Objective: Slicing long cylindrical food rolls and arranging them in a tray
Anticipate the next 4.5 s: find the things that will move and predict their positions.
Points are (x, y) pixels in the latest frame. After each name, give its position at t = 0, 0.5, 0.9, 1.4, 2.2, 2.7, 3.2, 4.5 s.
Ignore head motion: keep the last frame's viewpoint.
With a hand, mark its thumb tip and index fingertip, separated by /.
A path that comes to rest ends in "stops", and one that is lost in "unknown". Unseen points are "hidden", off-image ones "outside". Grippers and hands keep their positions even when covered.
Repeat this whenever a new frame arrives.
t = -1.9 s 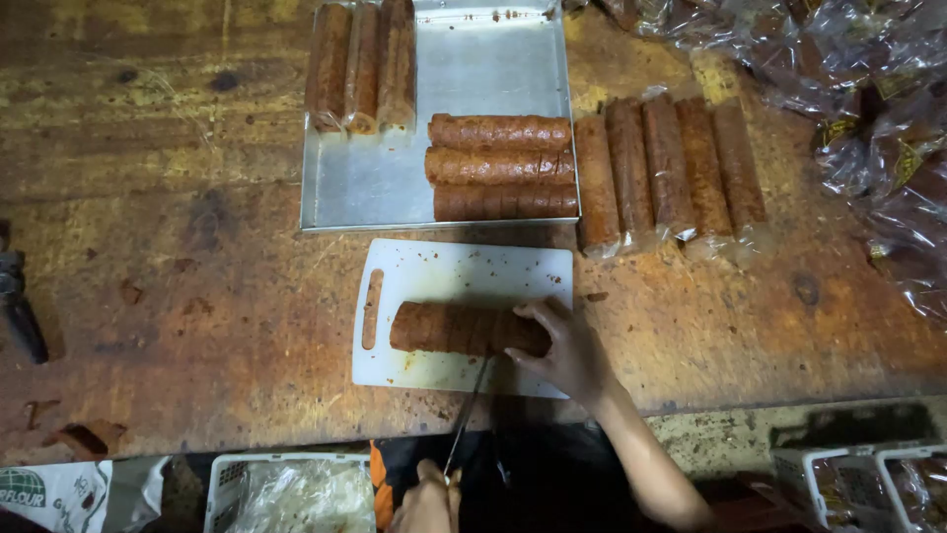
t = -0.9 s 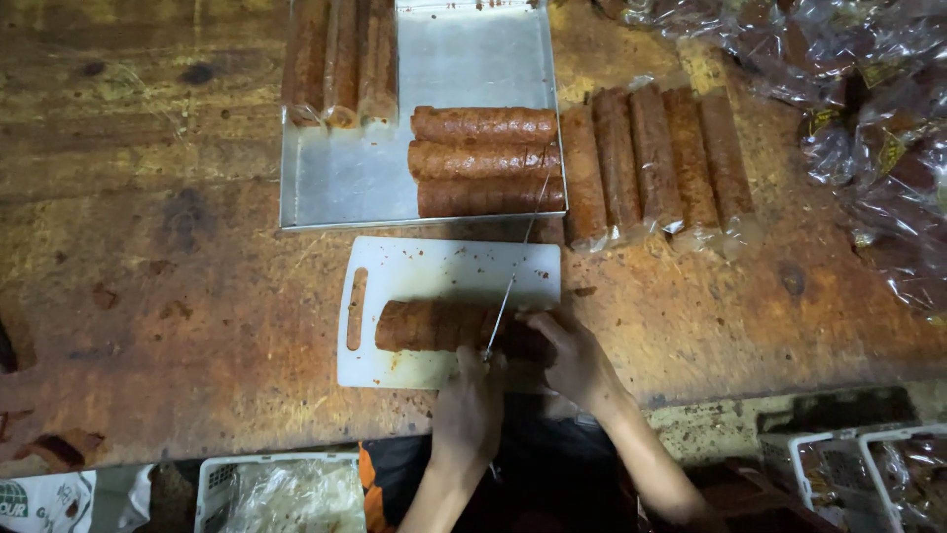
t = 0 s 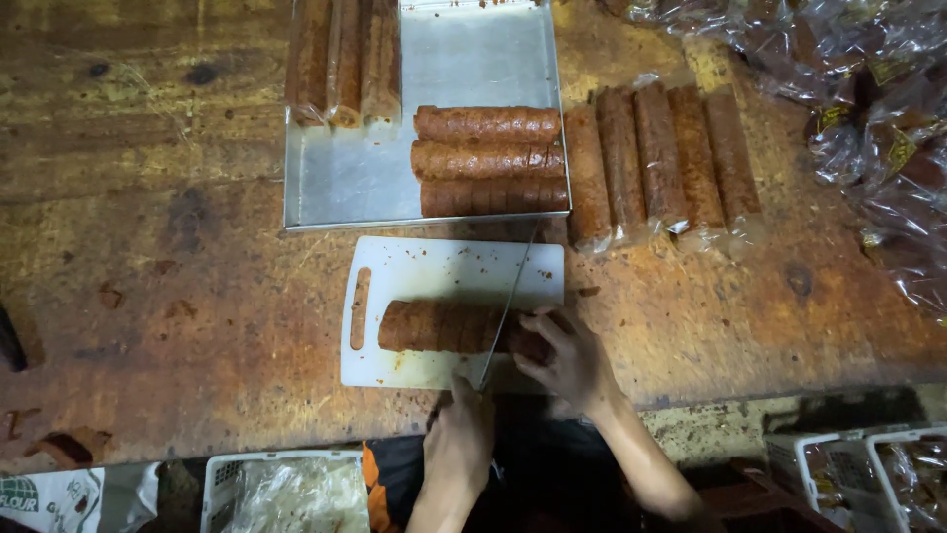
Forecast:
white-handled knife: (497, 335) (482, 380) (473, 407) (465, 432) (514, 318) (523, 316) (517, 338) (479, 426)
left hand: (478, 397)/(469, 390) (472, 430)/(457, 444) (469, 452)/(449, 475) (455, 488)/(429, 494) (506, 386)/(475, 373) (517, 366)/(499, 372) (501, 400)/(487, 409) (470, 479)/(443, 491)
right hand: (518, 354)/(524, 321) (517, 353)/(523, 320) (515, 353)/(524, 318) (514, 350)/(525, 321) (524, 375)/(526, 326) (546, 368)/(539, 330) (532, 359)/(539, 328) (536, 366)/(542, 321)

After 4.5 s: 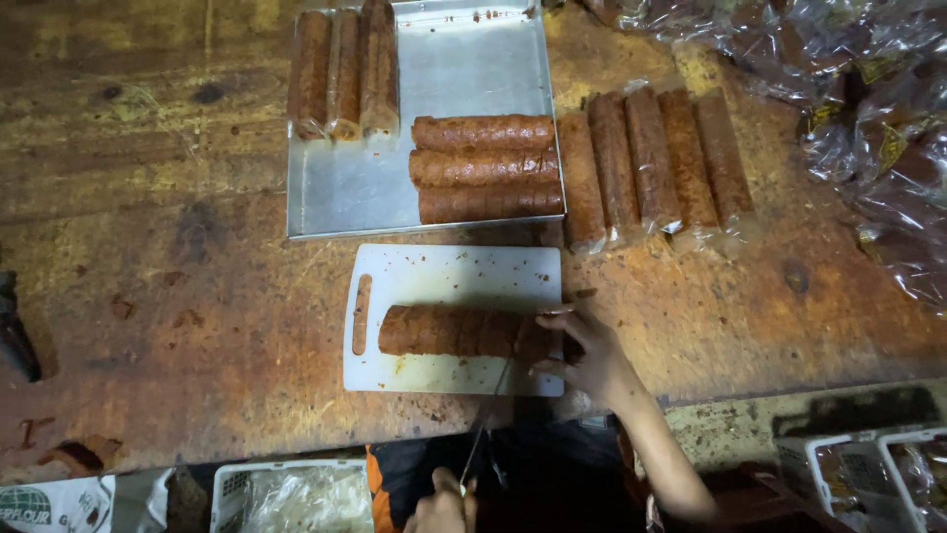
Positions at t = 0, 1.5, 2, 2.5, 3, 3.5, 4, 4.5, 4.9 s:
white-handled knife: (481, 429) (537, 330) (530, 339) (513, 387) (490, 438) (482, 359) (308, 341) (294, 306) (294, 306)
brown food roll: (468, 333) (468, 332) (468, 334) (470, 335) (470, 334) (469, 332) (468, 333) (464, 325) (479, 124)
left hand: (473, 482)/(447, 494) (531, 375)/(514, 378) (515, 398)/(502, 400) (499, 435)/(476, 425) (480, 484)/(459, 496) (466, 430)/(469, 422) (355, 378)/(304, 386) (430, 353)/(427, 292) (458, 137)/(472, 65)
right hand: (535, 368)/(539, 323) (581, 376)/(555, 340) (544, 363)/(550, 343) (542, 360)/(549, 340) (554, 357)/(563, 328) (564, 362)/(568, 328) (552, 360)/(541, 318) (530, 362)/(518, 302) (495, 190)/(539, 142)

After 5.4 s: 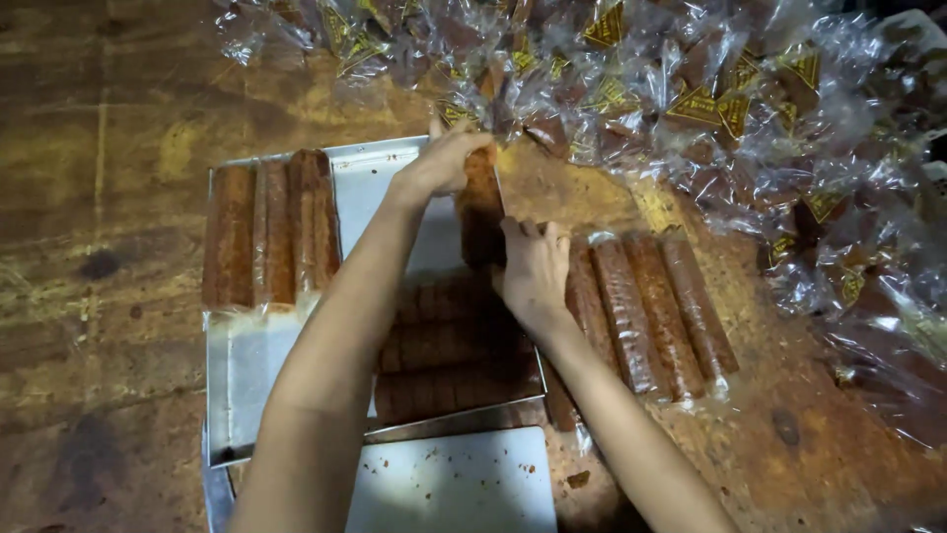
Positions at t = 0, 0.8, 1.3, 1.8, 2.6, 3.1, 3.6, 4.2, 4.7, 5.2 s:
white-handled knife: (216, 496) (216, 496) (216, 496) (216, 496) (216, 496) (216, 496) (216, 496) outside (390, 467) (390, 461)
brown food roll: (315, 222) (307, 222) (285, 493) outside (488, 518) outside outside outside outside outside
clear plastic wrapper: (315, 222) (307, 222) (276, 503) (454, 526) outside hidden hidden hidden hidden hidden
left hand: (453, 178)/(489, 156) (236, 517)/(244, 516) outside/(329, 516) outside outside unknown
right hand: (499, 269)/(505, 234) (289, 266)/(318, 233) (341, 488)/(298, 453) outside/(469, 503) (483, 527)/(464, 469) outside/(427, 522) outside outside outside outside

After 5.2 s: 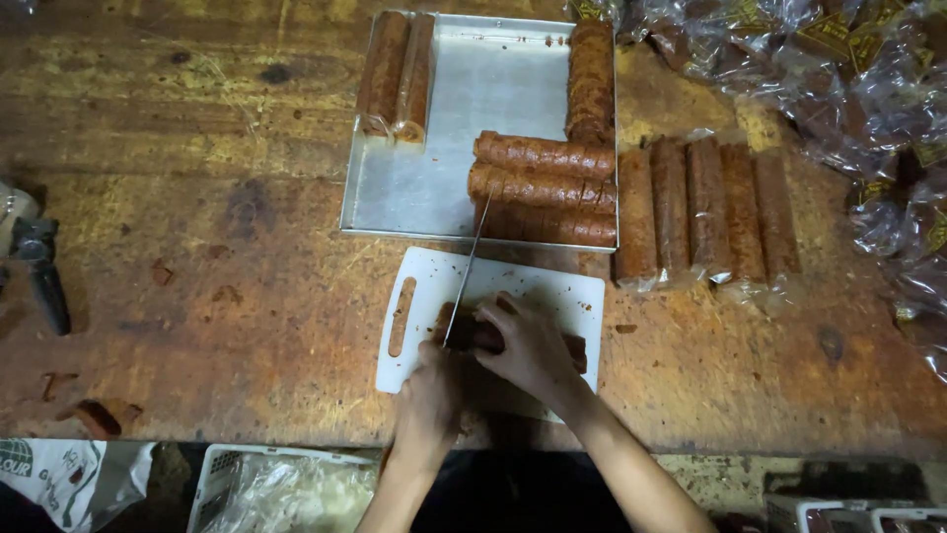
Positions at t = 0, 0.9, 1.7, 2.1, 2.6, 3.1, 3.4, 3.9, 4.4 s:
white-handled knife: (459, 299) (444, 350) (427, 413) (444, 345) (473, 305) (463, 335) (457, 362) (442, 410) (442, 411)
left hand: (441, 365)/(438, 367) (440, 409)/(427, 417) (415, 473)/(410, 468) (443, 398)/(429, 410) (470, 364)/(453, 360) (461, 406)/(452, 398) (440, 432)/(438, 430) (439, 465)/(419, 479) (434, 474)/(419, 460)
right hand: (482, 351)/(476, 318) (472, 349)/(479, 318) (479, 358)/(481, 318) (491, 359)/(494, 320) (510, 353)/(498, 320) (491, 356)/(497, 320) (488, 357)/(498, 321) (489, 358)/(503, 321) (503, 375)/(503, 321)

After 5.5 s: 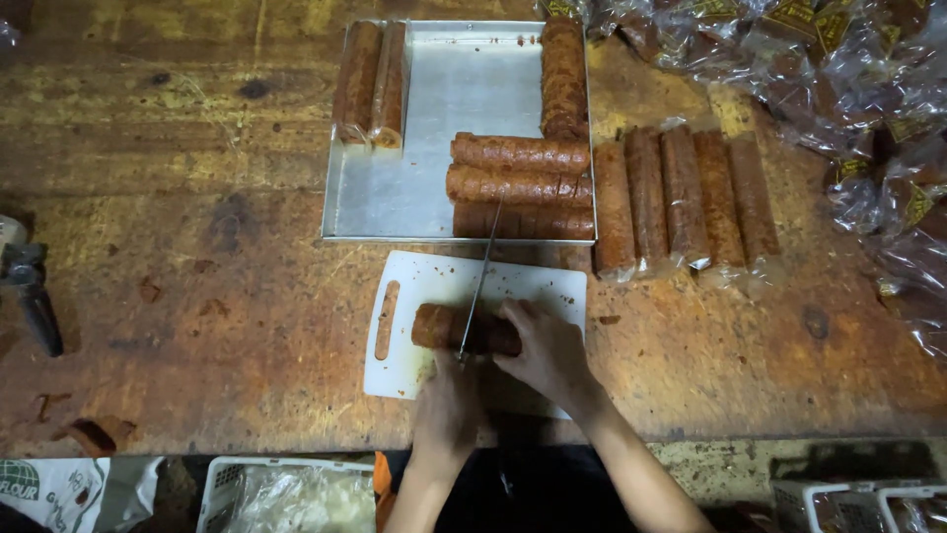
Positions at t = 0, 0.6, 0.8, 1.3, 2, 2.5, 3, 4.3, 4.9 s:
white-handled knife: (473, 308) (462, 357) (458, 370) (447, 407) (454, 391) (495, 301) (490, 319) (480, 350) (477, 365)
left hand: (457, 380)/(455, 369) (470, 419)/(448, 427) (453, 427)/(442, 432) (441, 460)/(423, 467) (451, 435)/(431, 439) (497, 379)/(480, 366) (492, 403)/(477, 372) (477, 407)/(465, 417) (468, 415)/(463, 424)
right hand: (499, 359)/(501, 316) (492, 360)/(500, 321) (490, 360)/(500, 318) (490, 359)/(499, 313) (506, 369)/(501, 319) (544, 363)/(521, 325) (515, 360)/(517, 322) (503, 355)/(516, 323) (503, 355)/(516, 322)

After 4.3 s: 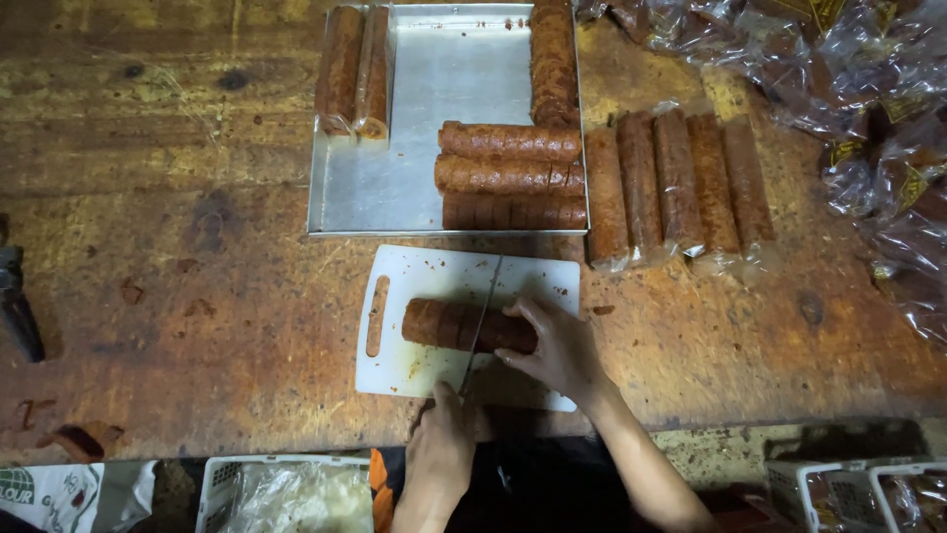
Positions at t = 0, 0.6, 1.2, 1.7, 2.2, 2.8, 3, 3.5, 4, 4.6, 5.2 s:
white-handled knife: (473, 346) (471, 362) (465, 386) (452, 428) (472, 359) (509, 301) (507, 302) (505, 309) (500, 324) (491, 357) (480, 390)
left hand: (471, 405)/(460, 414) (462, 413)/(457, 422) (453, 438)/(448, 441) (447, 476)/(425, 490) (465, 419)/(450, 423) (512, 359)/(487, 357) (517, 416)/(492, 366) (500, 361)/(484, 370) (492, 374)/(480, 386) (481, 410)/(475, 417) (470, 443)/(456, 442)
right hand: (498, 350)/(509, 318) (497, 350)/(510, 317) (499, 351)/(510, 316) (499, 350)/(511, 315) (517, 364)/(513, 315) (554, 349)/(529, 324) (552, 357)/(532, 322) (531, 359)/(530, 324) (517, 358)/(528, 320) stops

